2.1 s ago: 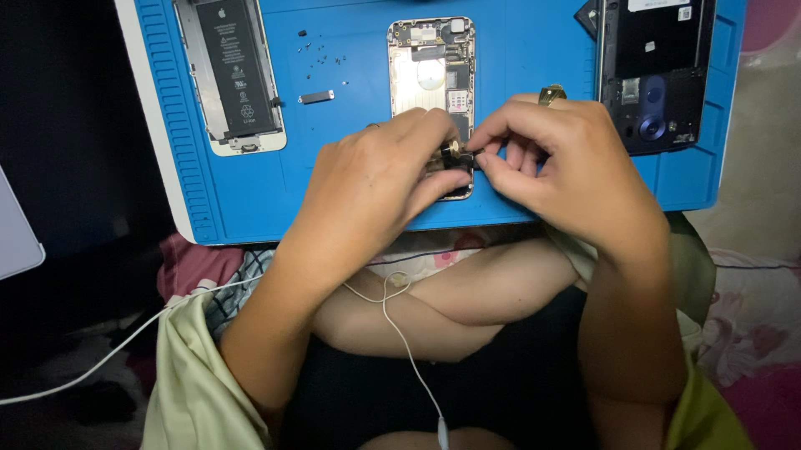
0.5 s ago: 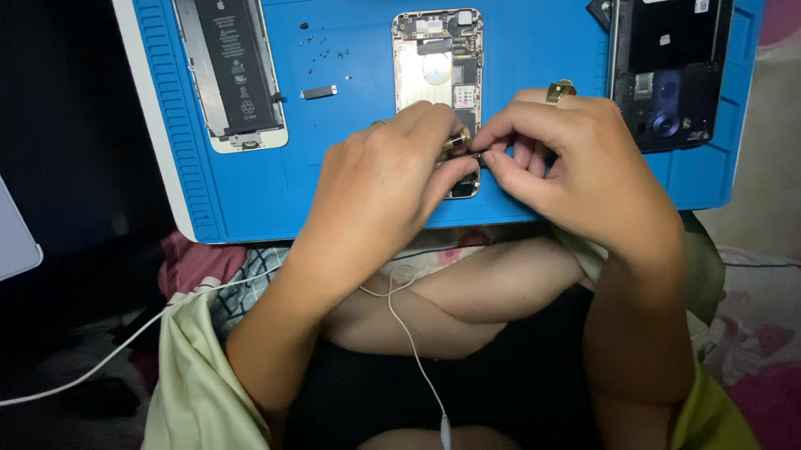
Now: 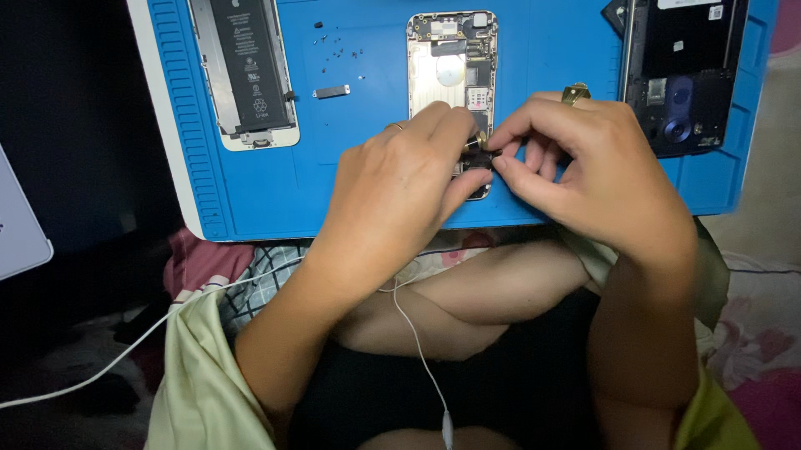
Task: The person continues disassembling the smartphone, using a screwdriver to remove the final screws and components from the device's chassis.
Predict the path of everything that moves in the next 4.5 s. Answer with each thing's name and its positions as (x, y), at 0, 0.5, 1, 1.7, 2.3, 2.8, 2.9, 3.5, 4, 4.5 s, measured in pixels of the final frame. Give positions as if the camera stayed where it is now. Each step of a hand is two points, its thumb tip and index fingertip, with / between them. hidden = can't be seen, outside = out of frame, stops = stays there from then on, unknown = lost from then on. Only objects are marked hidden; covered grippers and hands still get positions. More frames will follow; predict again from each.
open silver phone chassis: (451, 104) (451, 104) (451, 104) (451, 104) (451, 104) (456, 101) (455, 99) (470, 85) stops
gold precision screwdriver: (473, 141) (466, 136) (451, 199) (443, 201) (447, 201) (445, 220) (446, 220) (429, 185) (158, 53) (442, 169)
small black phone component: (481, 160) (478, 156) (477, 176) (475, 176) (477, 174) (480, 177) (480, 176) (467, 163) (467, 156) (467, 156)
left hand: (482, 180)/(461, 140) (499, 182)/(447, 144) (420, 200)/(460, 178) (421, 201)/(458, 185) (422, 210)/(456, 181) (416, 223)/(463, 175) (412, 225)/(462, 174) (394, 181)/(456, 149) (173, 32)/(266, 64) (444, 174)/(446, 158)
right hand: (505, 158)/(496, 154) (494, 163)/(496, 150) (495, 169)/(486, 140) (480, 197)/(487, 154) (479, 201)/(487, 155) (492, 194)/(492, 154) (487, 190)/(490, 152) (459, 183)/(482, 154) (463, 182)/(485, 144) (462, 184)/(487, 143)

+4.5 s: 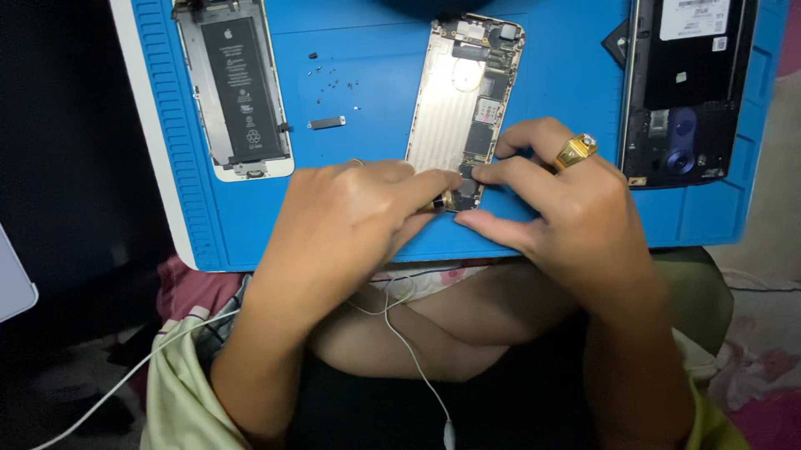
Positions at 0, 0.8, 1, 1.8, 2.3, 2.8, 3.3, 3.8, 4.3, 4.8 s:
gold precision screwdriver: (439, 201) (447, 203) (452, 202) (458, 202) (117, 77) (211, 44) (242, 42) (208, 34) (231, 36) (234, 39)
left hand: (441, 206)/(444, 190) (430, 210)/(442, 200) (438, 211)/(441, 199) (420, 218)/(434, 198) (95, 27)/(118, 41) (252, 41)/(210, 22) (288, 49)/(249, 29) (249, 26)/(202, 18) (271, 36)/(223, 22) (272, 37)/(220, 26)
right hand: (461, 214)/(486, 173) (467, 210)/(484, 169) (470, 208)/(489, 188) (459, 207)/(482, 191) (462, 211)/(492, 200) stops

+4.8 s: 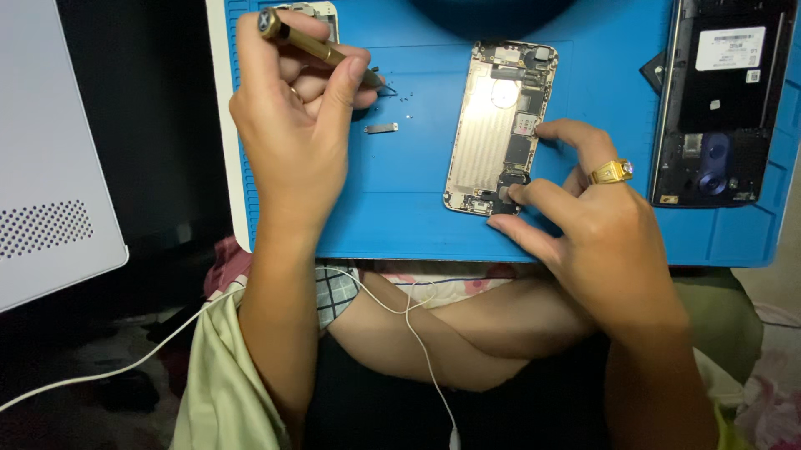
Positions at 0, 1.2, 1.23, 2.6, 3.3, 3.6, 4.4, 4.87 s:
open silver phone chassis: (501, 127) (501, 130) (501, 130) (502, 119) (503, 122) (501, 120) (502, 101) (500, 123)
gold precision screwdriver: (325, 54) (474, 131) (474, 131) hidden hidden hidden hidden hidden
left hand: (355, 54)/(317, 43) (499, 158)/(462, 72) (499, 158)/(462, 72) (521, 185)/(565, 158) (542, 204)/(576, 159) (519, 185)/(584, 165) (523, 180)/(585, 160) (506, 175)/(571, 157)
right hand: (497, 217)/(531, 206) (496, 217)/(533, 210) (496, 216)/(535, 212) (502, 216)/(516, 167) (509, 210)/(527, 160) (506, 209)/(522, 168) (510, 212)/(528, 157) (503, 213)/(525, 176)

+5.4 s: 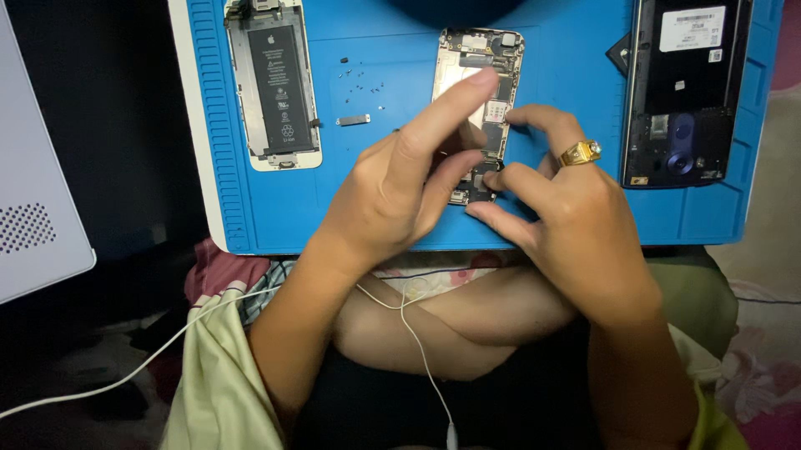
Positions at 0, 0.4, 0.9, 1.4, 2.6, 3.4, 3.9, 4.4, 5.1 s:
gold precision screwdriver: (468, 134) (432, 117) (432, 117) (434, 118) (435, 120) (443, 128) (416, 151) (419, 149) (426, 156)
left hand: (473, 149)/(468, 91) (438, 132)/(413, 35) (438, 129)/(414, 36) (444, 136)/(420, 41) (444, 134)/(422, 41) (456, 154)/(441, 66) (436, 172)/(385, 111) (434, 168)/(395, 103) (443, 174)/(407, 120)
right hand: (477, 203)/(514, 196) (474, 204)/(511, 195) (474, 204)/(509, 190) (474, 204)/(509, 192) (474, 204)/(508, 188) (475, 204)/(506, 187) (475, 183)/(501, 192) stops

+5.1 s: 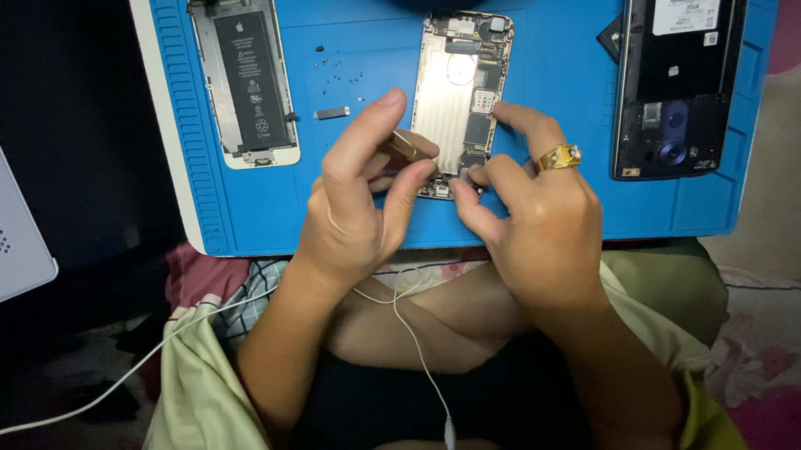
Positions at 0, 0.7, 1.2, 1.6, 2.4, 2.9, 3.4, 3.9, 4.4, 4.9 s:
gold precision screwdriver: (408, 150) hidden hidden hidden hidden hidden hidden hidden (398, 122) (310, 70)
left hand: (427, 168)/(385, 112) (444, 180)/(485, 159) (463, 191)/(486, 156) (432, 157)/(498, 161) (442, 189)/(508, 166) (441, 168)/(490, 157) (436, 161)/(482, 148) (446, 165)/(454, 117) (410, 138)/(361, 54) (318, 75)/outside
right hand: (459, 175)/(484, 184) (473, 181)/(478, 165) (459, 177)/(479, 156) (464, 185)/(489, 160) (462, 180)/(490, 154) (470, 182)/(483, 162) (473, 176)/(490, 172) (477, 178)/(490, 183) (478, 180)/(497, 187) (479, 179)/(498, 187)

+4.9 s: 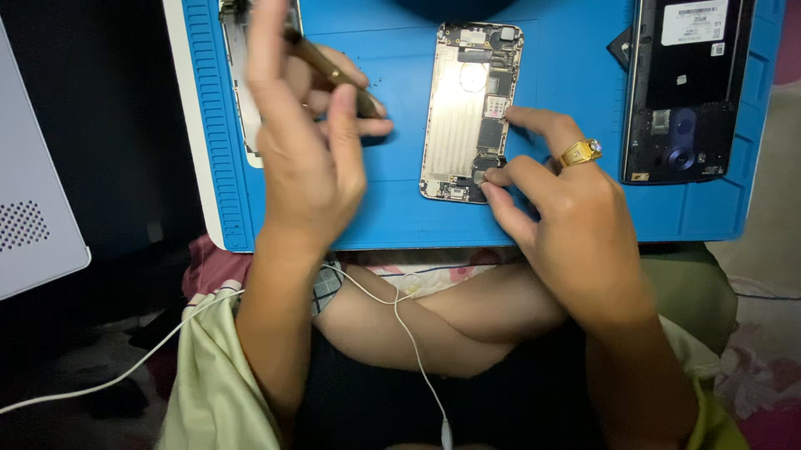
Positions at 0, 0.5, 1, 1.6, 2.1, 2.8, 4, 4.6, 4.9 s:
gold precision screwdriver: (333, 77) (294, 61) (282, 46) (287, 52) (444, 147) (452, 148) hidden hidden hidden
left hand: (339, 82)/(272, 7) (297, 68)/(217, 4) (291, 50)/(218, 7) (291, 56)/(218, 10) (457, 165)/(416, 126) (460, 163)/(434, 126) (488, 155)/(521, 135) (485, 158)/(497, 142) (500, 178)/(529, 160)
right hand: (489, 183)/(508, 191) (490, 182)/(504, 188) (490, 185)/(501, 190) (489, 185)/(503, 192) (487, 186)/(510, 193) (490, 186)/(510, 196) (487, 184)/(496, 159) (480, 194)/(497, 152) (488, 196)/(498, 150)

